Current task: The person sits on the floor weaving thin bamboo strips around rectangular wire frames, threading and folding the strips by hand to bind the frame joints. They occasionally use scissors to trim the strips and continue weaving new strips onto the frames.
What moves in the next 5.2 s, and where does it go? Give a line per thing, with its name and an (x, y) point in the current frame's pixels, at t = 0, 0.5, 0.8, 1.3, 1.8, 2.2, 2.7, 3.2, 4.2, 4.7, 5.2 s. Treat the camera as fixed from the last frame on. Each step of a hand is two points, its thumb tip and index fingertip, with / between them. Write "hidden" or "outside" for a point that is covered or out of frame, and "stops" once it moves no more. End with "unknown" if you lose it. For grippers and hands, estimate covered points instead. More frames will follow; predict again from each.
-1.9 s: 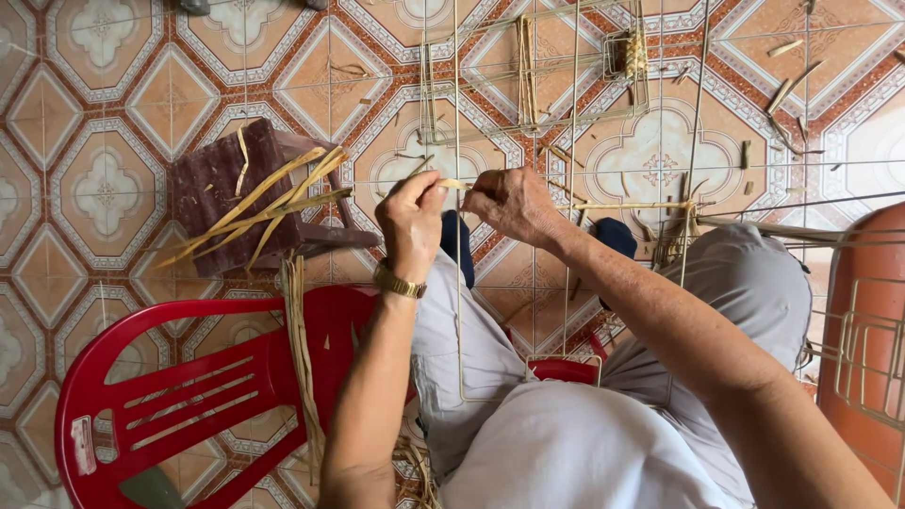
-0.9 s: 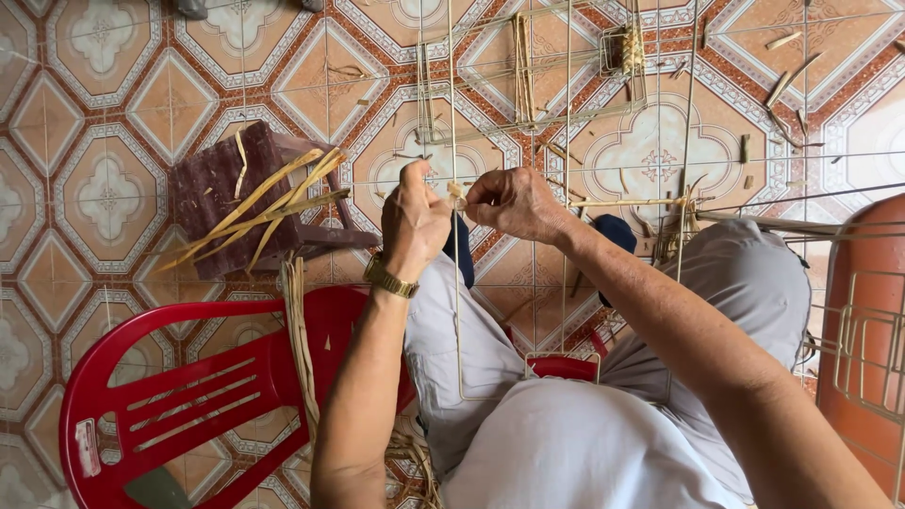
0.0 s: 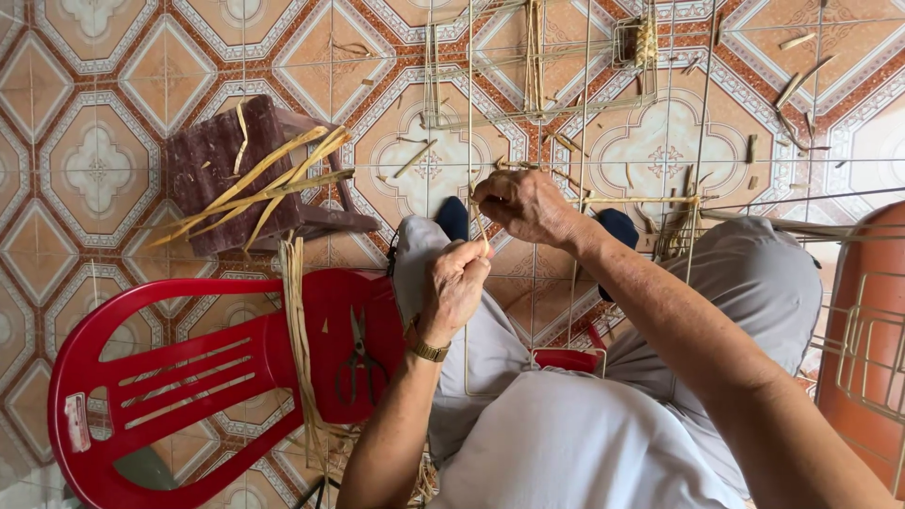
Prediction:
rectangular wire frame with woven handle: (581, 199) (579, 200) (571, 199) (568, 191) (563, 194) (569, 192) (574, 191) (579, 196) (566, 198) (583, 172) (452, 237)
black-handled scissors: (359, 356) (359, 356) (359, 356) (359, 346) (360, 347) (356, 347) (356, 337) (471, 279) (353, 346) (353, 362) hidden
thin bamboo binding strip: (482, 230) (481, 228) (468, 219) (465, 212) (464, 215) (476, 209) (485, 194) (490, 193) hidden hidden hidden
left hand: (482, 260)/(489, 254) (483, 259)/(491, 254) (474, 258)/(480, 245) (369, 365)/(357, 352) (367, 347)/(344, 336) (363, 364)/(346, 353) (370, 349)/(359, 331) (477, 310)/(493, 290) (371, 348)/(340, 347) (359, 370)/(335, 361) (455, 266)/(438, 239)
right hand: (482, 208)/(477, 198) (480, 212)/(477, 198) (477, 235)/(468, 219) (473, 245)/(464, 233) (471, 247)/(467, 233) (491, 223)/(487, 208) (498, 219)/(500, 208) (506, 196)/(515, 202) (554, 260)/(569, 230) (560, 124)/(539, 141) (452, 245)/(471, 244)

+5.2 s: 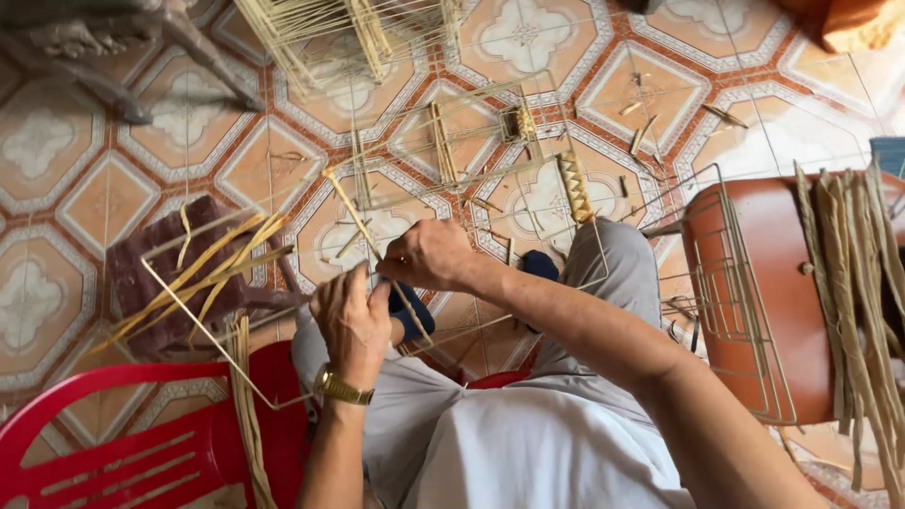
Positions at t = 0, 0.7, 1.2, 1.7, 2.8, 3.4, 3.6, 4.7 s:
rectangular wire frame with woven handle: (382, 262) (393, 266) (396, 280) (430, 246) (409, 284) (408, 274) (408, 275) (421, 217)
black-handled scissors: hidden hidden hidden (313, 407) (235, 434) (531, 239) (532, 247) (285, 339)
left hand: (387, 284)/(369, 262) (386, 274)/(384, 268) (366, 299)/(361, 290) (312, 447)/(296, 445) (308, 399)/(267, 409) (513, 288)/(499, 253) (513, 278)/(505, 265) (333, 349)/(313, 342)
right hand: (383, 269)/(402, 269) (393, 277)/(407, 271) (592, 198)/(577, 182) (600, 187)/(585, 182) (590, 201)/(563, 203) (584, 204)/(562, 209) (583, 206)/(562, 208) (615, 132)/(597, 136)

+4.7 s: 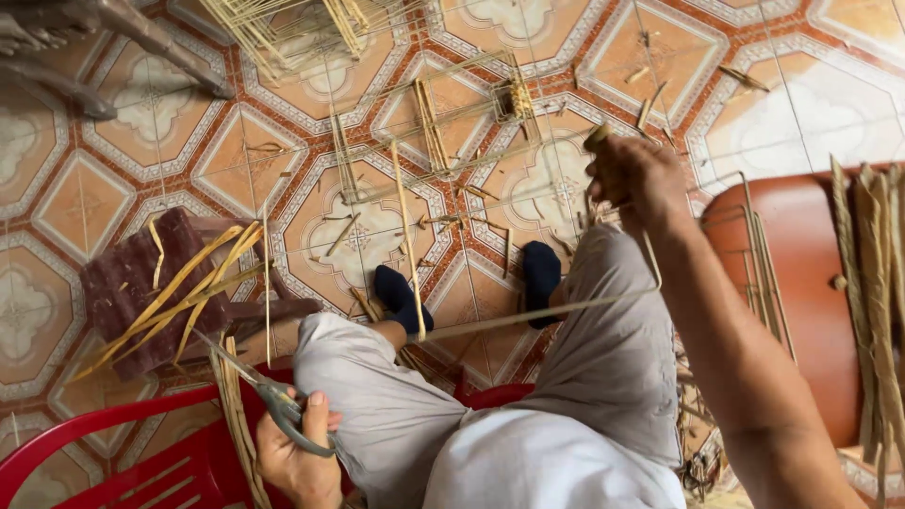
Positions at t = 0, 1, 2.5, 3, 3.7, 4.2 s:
rectangular wire frame with woven handle: (409, 240) (479, 142) (500, 432) (509, 407) (500, 403) (492, 377)
black-handled scissors: (269, 392) (372, 351) outside (35, 137) (328, 345) (489, 357)
left hand: (322, 395)/(300, 388) (417, 411)/(402, 373) (157, 313)/(49, 245) (192, 254)/(122, 202) (394, 367)/(337, 348) (514, 397)/(480, 350)
right hand: (623, 139)/(602, 142) (442, 77)/(452, 94) (580, 134)/(565, 108) (555, 86)/(547, 66) (497, 191)/(464, 165) (619, 160)/(597, 140)

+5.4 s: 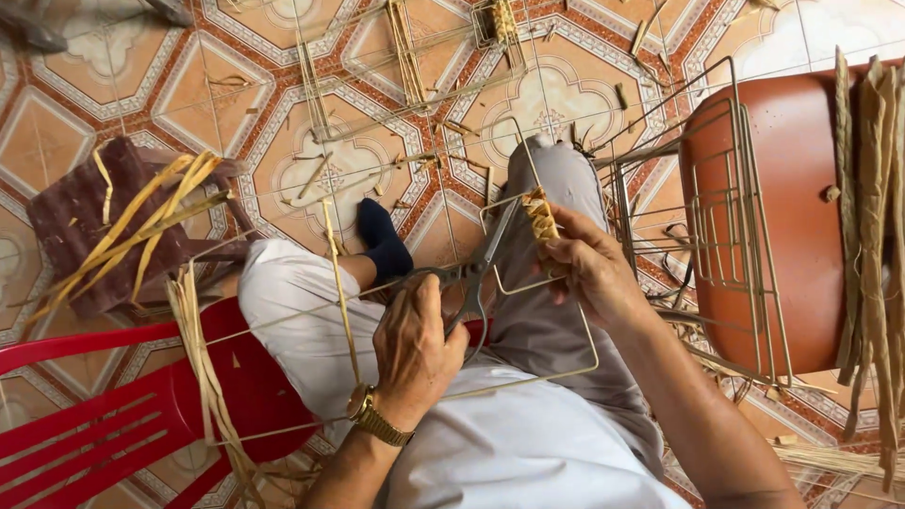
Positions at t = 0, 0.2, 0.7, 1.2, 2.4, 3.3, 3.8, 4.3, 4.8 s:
rectangular wire frame with woven handle: (344, 301) (341, 294) (339, 286) (352, 291) (354, 284) (350, 290) (348, 283) (352, 278) (344, 275)
black-handled scissors: (475, 269) (481, 261) (478, 270) (471, 202) (445, 145) (472, 197) (485, 192) (489, 193) (473, 178)
left hand: (453, 317)/(433, 273) (460, 314)/(440, 269) (450, 312)/(432, 266) (424, 235)/(431, 179) (441, 183)/(429, 153) (429, 201)/(432, 166) (443, 182)/(445, 144) (444, 182)/(449, 145) (420, 187)/(423, 165)
right hand: (554, 245)/(538, 208) (552, 242)/(537, 205) (552, 241)/(537, 202) (573, 232)/(553, 194) (577, 232)/(552, 194) (570, 220)/(550, 205) (572, 224)/(558, 233) (572, 229)/(549, 211) (570, 226)/(553, 215)

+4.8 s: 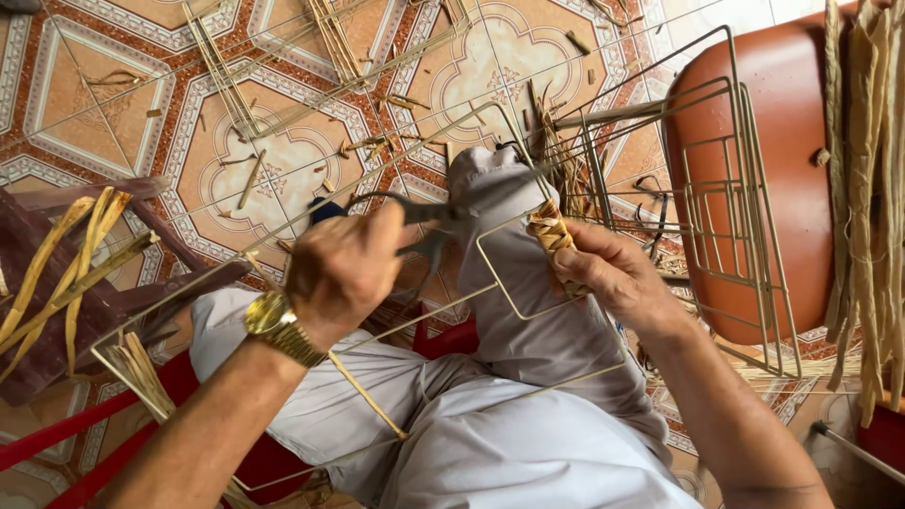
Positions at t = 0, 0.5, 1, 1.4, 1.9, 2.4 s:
rectangular wire frame with woven handle: (325, 351) (337, 341) (340, 333) (368, 322) (366, 318) (361, 183)
black-handled scissors: (450, 215) (319, 257) (445, 292) (354, 333) (295, 336) outside
left hand: (392, 235)/(391, 212) (316, 287)/(281, 261) (409, 330)/(393, 305) (358, 374)/(325, 343) (324, 363)/(293, 354) (6, 378)/outside
right hand: (565, 252)/(543, 237) (532, 201)/(529, 216) (547, 203)/(543, 223) (577, 224)/(564, 175) (590, 247)/(551, 202) (563, 103)/(584, 54)

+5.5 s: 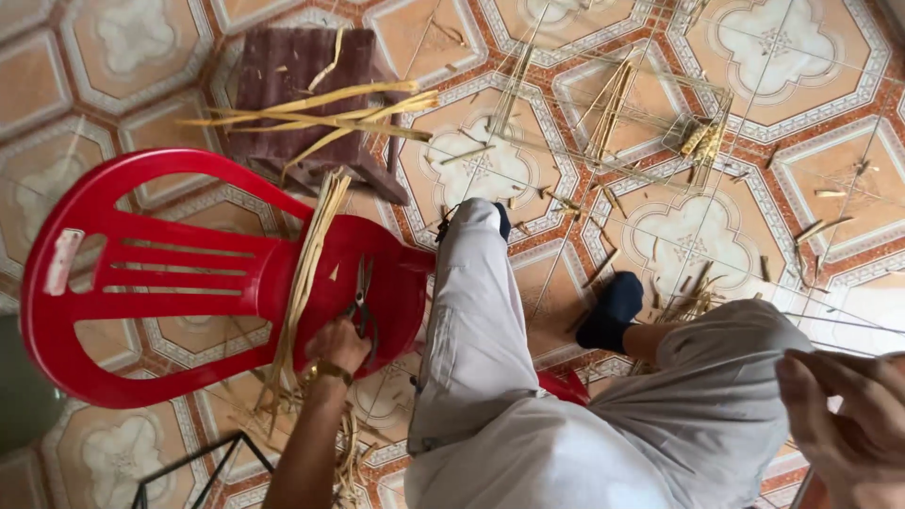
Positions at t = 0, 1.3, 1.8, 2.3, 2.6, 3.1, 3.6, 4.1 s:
black-handled scissors: (359, 304) (364, 323) stops
long flat bamboo strip: (308, 103) (309, 128) (315, 131) (431, 46) (597, 179) (663, 281) (704, 289) (584, 296)
left hand: (364, 339)/(352, 340) (396, 120)/(389, 115) (398, 96)/(398, 92) (497, 51)/(501, 30) (634, 183)/(651, 167) (571, 361)/(581, 366) (506, 347)/(507, 344) (630, 348)/(634, 332)
right hand: (819, 330)/(824, 325) (776, 366)/(791, 368) (782, 369)/(783, 360) (711, 302)/(703, 287) (634, 230)/(672, 164) (832, 213)/(810, 224) outside (733, 385)/(734, 344)

